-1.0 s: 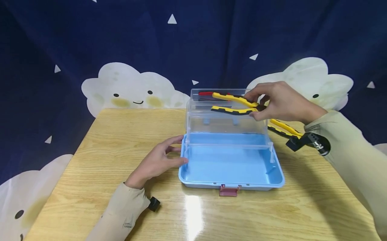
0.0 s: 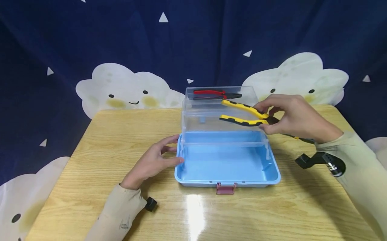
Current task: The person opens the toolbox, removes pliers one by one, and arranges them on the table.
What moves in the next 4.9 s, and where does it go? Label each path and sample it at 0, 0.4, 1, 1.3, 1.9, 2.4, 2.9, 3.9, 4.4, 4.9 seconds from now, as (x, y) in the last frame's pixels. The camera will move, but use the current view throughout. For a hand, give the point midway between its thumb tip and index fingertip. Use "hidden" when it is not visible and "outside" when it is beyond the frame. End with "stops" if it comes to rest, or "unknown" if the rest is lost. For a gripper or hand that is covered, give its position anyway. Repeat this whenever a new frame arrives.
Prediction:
yellow and black pliers: (252, 116) (259, 118) (273, 124) (276, 126) (283, 128) (285, 128) (290, 126) (293, 128) (290, 132) (287, 134)
right hand: (259, 120) (267, 123) (279, 128) (282, 131) (288, 134) (291, 133) (295, 131) (298, 134) (296, 136) (293, 138)

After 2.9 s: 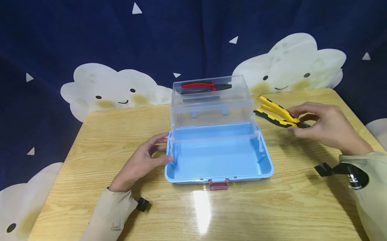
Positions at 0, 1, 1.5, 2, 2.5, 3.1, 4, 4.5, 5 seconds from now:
yellow and black pliers: (283, 116) (287, 117) (284, 121) (282, 124) (281, 125) (280, 126) (279, 128) stops
right hand: (289, 121) (293, 123) (291, 126) (288, 128) (286, 129) (286, 130) stops

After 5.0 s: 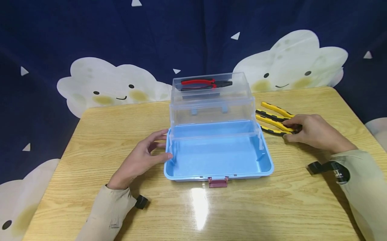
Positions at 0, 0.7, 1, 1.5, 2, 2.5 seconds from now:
right hand: (285, 131) (286, 127) (287, 119) (269, 95) (241, 82) unknown

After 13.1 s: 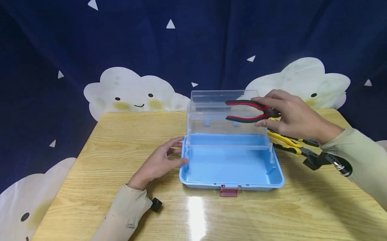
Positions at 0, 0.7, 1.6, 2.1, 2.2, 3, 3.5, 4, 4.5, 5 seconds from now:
red and black pliers: (255, 112) (258, 116) (268, 122) (281, 125) (283, 126) (293, 135) (294, 139) (296, 139) (301, 138) (303, 141)
right hand: (256, 114) (260, 119) (271, 123) (282, 126) (284, 127) (295, 137) (297, 141) (297, 141) (301, 142) (306, 146)

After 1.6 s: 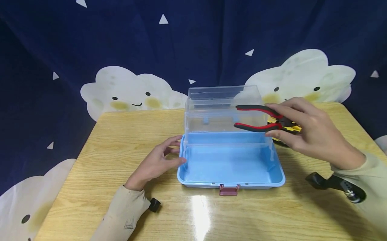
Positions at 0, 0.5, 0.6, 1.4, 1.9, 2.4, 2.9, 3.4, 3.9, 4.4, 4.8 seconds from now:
red and black pliers: (266, 120) (280, 122) (282, 123) (293, 132) (294, 136) (296, 136) (302, 136) (304, 138) (303, 142) (303, 149) (304, 152)
right hand: (270, 120) (281, 123) (283, 124) (295, 134) (298, 139) (298, 139) (302, 140) (308, 143) (309, 147) (306, 151) (305, 155)

